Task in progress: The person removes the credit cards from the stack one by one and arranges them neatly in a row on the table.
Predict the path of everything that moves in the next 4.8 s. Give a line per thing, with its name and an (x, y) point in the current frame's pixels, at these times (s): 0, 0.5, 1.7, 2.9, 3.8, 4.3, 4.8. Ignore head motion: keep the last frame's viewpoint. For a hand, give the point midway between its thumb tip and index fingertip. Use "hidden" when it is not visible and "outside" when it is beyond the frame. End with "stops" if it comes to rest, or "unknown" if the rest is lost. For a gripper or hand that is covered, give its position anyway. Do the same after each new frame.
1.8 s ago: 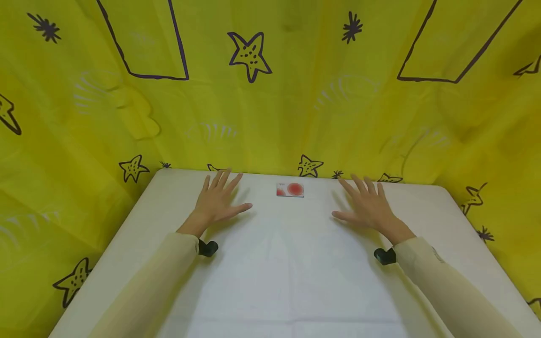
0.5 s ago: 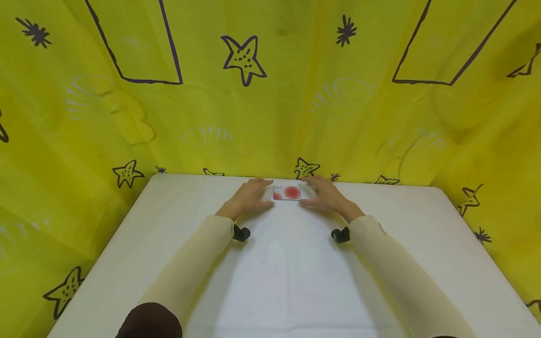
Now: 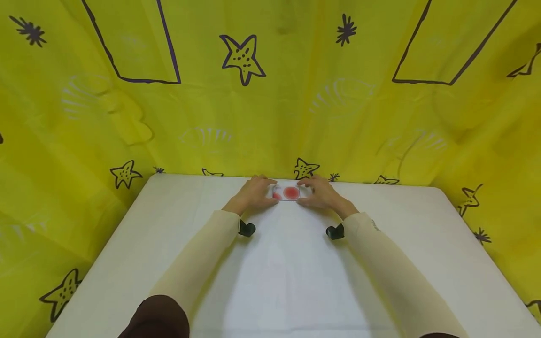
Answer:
white card with red circles: (286, 192) (286, 193) (287, 193) (286, 185) (271, 188) (257, 191) (239, 196)
left hand: (281, 192) (281, 195) (282, 195) (280, 187) (263, 190) (248, 193) (231, 198)
right hand: (301, 194) (301, 195) (302, 195) (301, 188) (285, 192) (272, 194) (255, 200)

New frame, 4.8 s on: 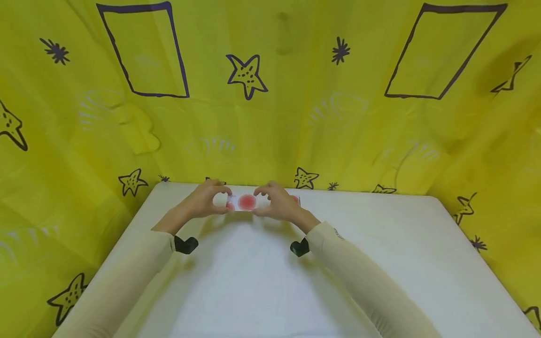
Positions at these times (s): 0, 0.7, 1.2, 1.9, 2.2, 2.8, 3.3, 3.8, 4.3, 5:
white card with red circles: (242, 202) (222, 212) (213, 217) (208, 223) stops
left hand: (234, 204) (214, 214) (206, 220) (202, 225) (202, 226) (203, 226) (202, 226) (202, 225) (202, 226) (203, 218)
right hand: (257, 206) (238, 214) (229, 219) (223, 225) (223, 226) (223, 226) (223, 226) (223, 226) (223, 227) (223, 219)

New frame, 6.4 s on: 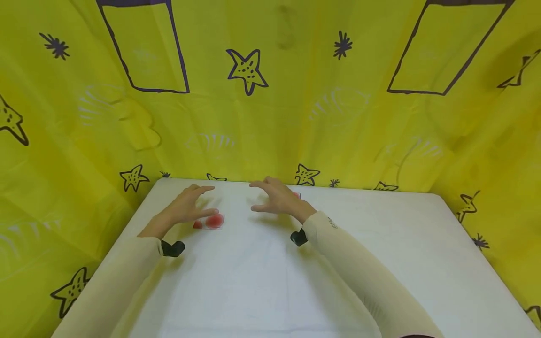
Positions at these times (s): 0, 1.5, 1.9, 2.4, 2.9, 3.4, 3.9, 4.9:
left hand: (218, 201) (258, 196) (268, 197) (276, 196) (281, 197) stops
right hand: (254, 198) (296, 194) (298, 194) (300, 194) (300, 195) (301, 198) stops

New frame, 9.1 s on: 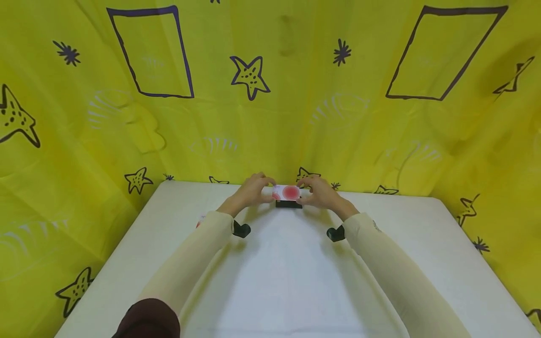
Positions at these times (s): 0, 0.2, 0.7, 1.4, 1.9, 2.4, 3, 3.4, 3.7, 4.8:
white card with red circles: (286, 192) (285, 193) (279, 197) (274, 200) (269, 205) (263, 209) (254, 213) (248, 216) (246, 217) (240, 223)
left hand: (280, 193) (278, 194) (272, 197) (266, 200) (261, 205) (255, 209) (246, 213) (241, 216) (238, 218) (233, 224)
right hand: (300, 195) (299, 196) (294, 199) (289, 203) (284, 207) (278, 211) (269, 215) (263, 218) (261, 220) (255, 226)

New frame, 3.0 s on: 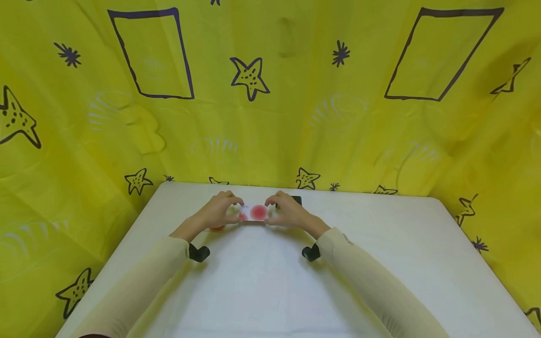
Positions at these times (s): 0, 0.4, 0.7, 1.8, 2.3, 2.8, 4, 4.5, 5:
white card with red circles: (254, 213) (248, 216) (246, 218) (240, 223) stops
left hand: (246, 213) (241, 216) (238, 218) (233, 224) stops
right hand: (269, 215) (263, 218) (261, 220) (255, 226) (255, 227) (254, 228) (254, 227) (254, 227) (255, 221)

